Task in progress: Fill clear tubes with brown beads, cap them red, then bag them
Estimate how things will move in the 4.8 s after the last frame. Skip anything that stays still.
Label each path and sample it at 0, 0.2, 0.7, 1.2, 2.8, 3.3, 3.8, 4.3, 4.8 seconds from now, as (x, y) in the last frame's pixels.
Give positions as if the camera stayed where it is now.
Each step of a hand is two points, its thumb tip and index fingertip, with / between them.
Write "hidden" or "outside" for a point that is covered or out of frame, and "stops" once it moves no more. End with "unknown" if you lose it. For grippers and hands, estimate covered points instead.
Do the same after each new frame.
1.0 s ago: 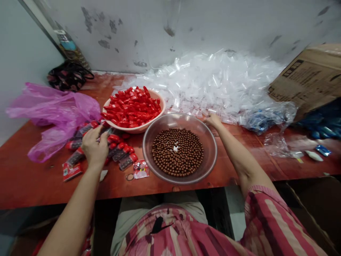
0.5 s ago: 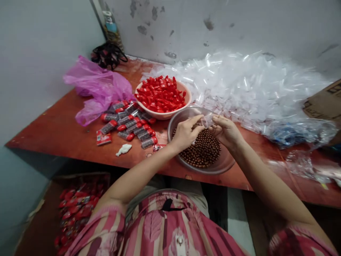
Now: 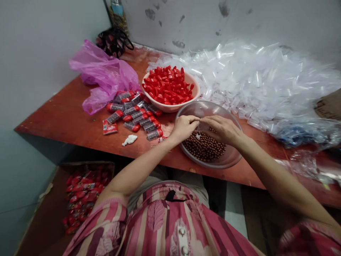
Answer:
clear plastic tube: (200, 120) (198, 128) (193, 123) (200, 117) (195, 117) (192, 110) (196, 116) (199, 119) (200, 121)
red plastic cap: hidden hidden hidden hidden hidden (197, 99) (201, 113) (205, 112) (205, 115)
left hand: (197, 122)/(203, 120) (197, 121)/(201, 118) (193, 114)/(196, 112) (197, 120)/(199, 109) (197, 115)/(198, 113) (193, 111)/(192, 108) (199, 117)/(199, 115) (198, 122)/(203, 118) (201, 124)/(205, 122)
right hand: (203, 130)/(198, 122) (204, 134)/(200, 130) (188, 132)/(188, 128) (202, 123)/(200, 116) (180, 91)/(181, 92) (195, 104)/(193, 101) (205, 119)/(202, 115) (209, 121)/(205, 117) (208, 122)/(200, 111)

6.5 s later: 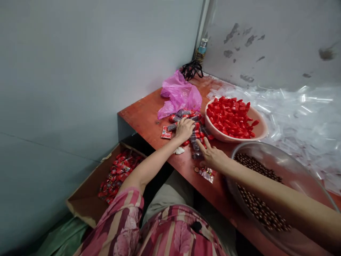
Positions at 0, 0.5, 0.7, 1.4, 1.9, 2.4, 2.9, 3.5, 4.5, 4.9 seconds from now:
pink plastic bag: (180, 95) (180, 95) (179, 92) (166, 89) stops
crumpled white scrap: (179, 151) (179, 151) (179, 151) (179, 151) (179, 151) (179, 151) (179, 151) (153, 123) (145, 120) (145, 120)
heap of red-capped bead tubes: (191, 127) (188, 121) (189, 122) (182, 114) (181, 110) (184, 111) stops
stack of red printed wrappers: (207, 174) (207, 174) (207, 174) (207, 174) (207, 174) (207, 174) (207, 174) (207, 174) (212, 174) (200, 164)
left hand: (194, 125)/(195, 122) (191, 120)/(185, 110) (188, 107)/(186, 99) (168, 97)/(165, 96) (166, 101)/(167, 97) (178, 118)/(175, 109) (181, 143)/(182, 135) (156, 123)/(154, 122) (212, 170)/(213, 167) (201, 160)/(204, 149)
right hand: (202, 163)/(197, 140) (197, 150)/(194, 126) (196, 147)/(191, 123) (191, 142)/(187, 118) (180, 127)/(187, 108) (197, 138)/(195, 125) (218, 194)/(209, 179) (201, 197)/(195, 187) (229, 226)/(222, 214) (218, 209)/(213, 198)

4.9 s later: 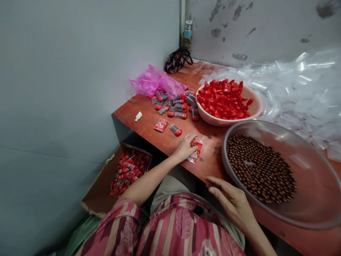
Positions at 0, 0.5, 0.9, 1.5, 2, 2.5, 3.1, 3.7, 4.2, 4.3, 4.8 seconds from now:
stack of red printed wrappers: (195, 151) (191, 149) (191, 149) (182, 147) (186, 144) stops
red-capped tube of brown beads: (176, 130) (176, 130) (176, 130) (176, 130) (176, 130) (169, 130) (172, 131) (173, 135) (168, 145) (169, 145) (171, 147)
red printed wrapper: hidden hidden hidden (178, 144) (165, 142) (163, 143) (163, 146) (152, 139) (155, 137) (155, 136) (162, 137)
left hand: (196, 147)/(198, 136) (190, 148)/(191, 139) (190, 149)/(192, 146) (177, 145)/(181, 148) (165, 142)/(166, 147) (164, 142)/(161, 151) (160, 143)/(162, 147) (151, 136)/(152, 139) (154, 137)/(156, 140) (155, 136)/(157, 139) (164, 140)/(167, 141)
right hand: (212, 190)/(207, 181) (202, 175)/(198, 171) (196, 156)/(196, 151) (179, 141)/(182, 133) (175, 127)/(179, 126) (165, 134)/(167, 131) (170, 132)/(166, 129) (172, 140)/(174, 142) (168, 151)/(170, 155) stops

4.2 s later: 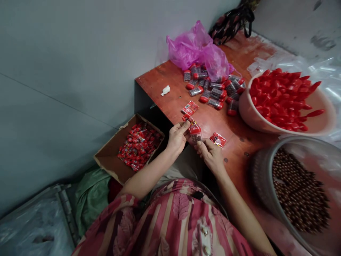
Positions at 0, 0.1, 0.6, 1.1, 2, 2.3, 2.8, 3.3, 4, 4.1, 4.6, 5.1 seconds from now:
red printed wrapper: (189, 122) (190, 121) (197, 124) (198, 123) (200, 124) (200, 124) (198, 125) (197, 127) (201, 129) (200, 129) (201, 129) (198, 130)
left hand: (190, 121)/(188, 125) (192, 121)/(189, 124) (201, 129)/(200, 131) (204, 132)/(202, 134) (206, 132)/(204, 137) (202, 129)/(202, 134) (205, 133)/(204, 137) (204, 132)/(204, 137) (205, 132)/(206, 135) (204, 133)/(205, 134) (206, 137)/(209, 140) (206, 139)/(206, 143)
right hand: (198, 141)/(196, 145) (199, 141)/(196, 145) (201, 141)/(199, 146) (202, 141)/(203, 148) (203, 141)/(204, 148) (204, 140)/(203, 148) (204, 141)/(203, 149) (201, 144)/(201, 151) (202, 145)/(201, 153) (203, 145)/(201, 153) (204, 143)/(202, 151) (205, 144)/(206, 145)

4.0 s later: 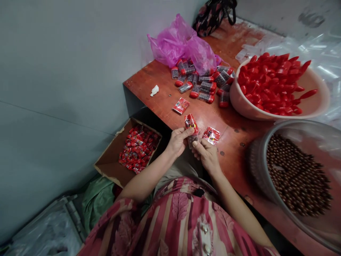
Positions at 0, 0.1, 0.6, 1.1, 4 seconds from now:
left hand: (194, 129)/(196, 131) (193, 129)/(196, 131) (196, 133)/(200, 136) (196, 135)/(198, 140) (169, 135)/(168, 133)
right hand: (194, 142)/(194, 150) (194, 142)/(194, 150) (195, 139)/(196, 148) (196, 140)/(198, 141) (223, 168)/(222, 165)

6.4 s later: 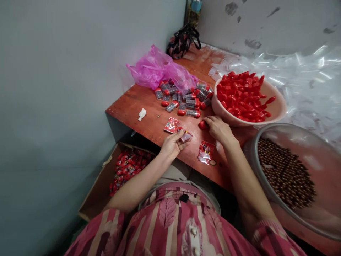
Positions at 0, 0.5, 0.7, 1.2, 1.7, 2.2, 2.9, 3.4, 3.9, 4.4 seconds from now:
red-capped tube of brown beads: (204, 124) (200, 141) (203, 141) (203, 137) (205, 137) (203, 137) (198, 135) (199, 136) (204, 139) (204, 141)
red printed wrapper: (184, 135) (190, 131) (192, 130) (199, 127) (201, 128) (202, 129) (195, 126) (196, 128) (201, 128) (199, 131)
left hand: (184, 130)/(184, 133) (190, 126)/(189, 129) (194, 126)/(193, 131) (206, 131)/(203, 133) (208, 134)/(204, 137) (207, 137)/(205, 141) (198, 130)/(197, 136) (201, 132)/(198, 134) (203, 133)/(202, 136) (205, 135)/(202, 136)
right hand: (212, 125)/(204, 121) (204, 145)/(205, 143) (204, 145)/(206, 142) (204, 146)/(207, 141) (205, 145)/(208, 142) (204, 144)/(206, 143) (201, 144)/(203, 140) (200, 147)/(203, 147) (203, 149)/(206, 151) (202, 152)/(207, 153)

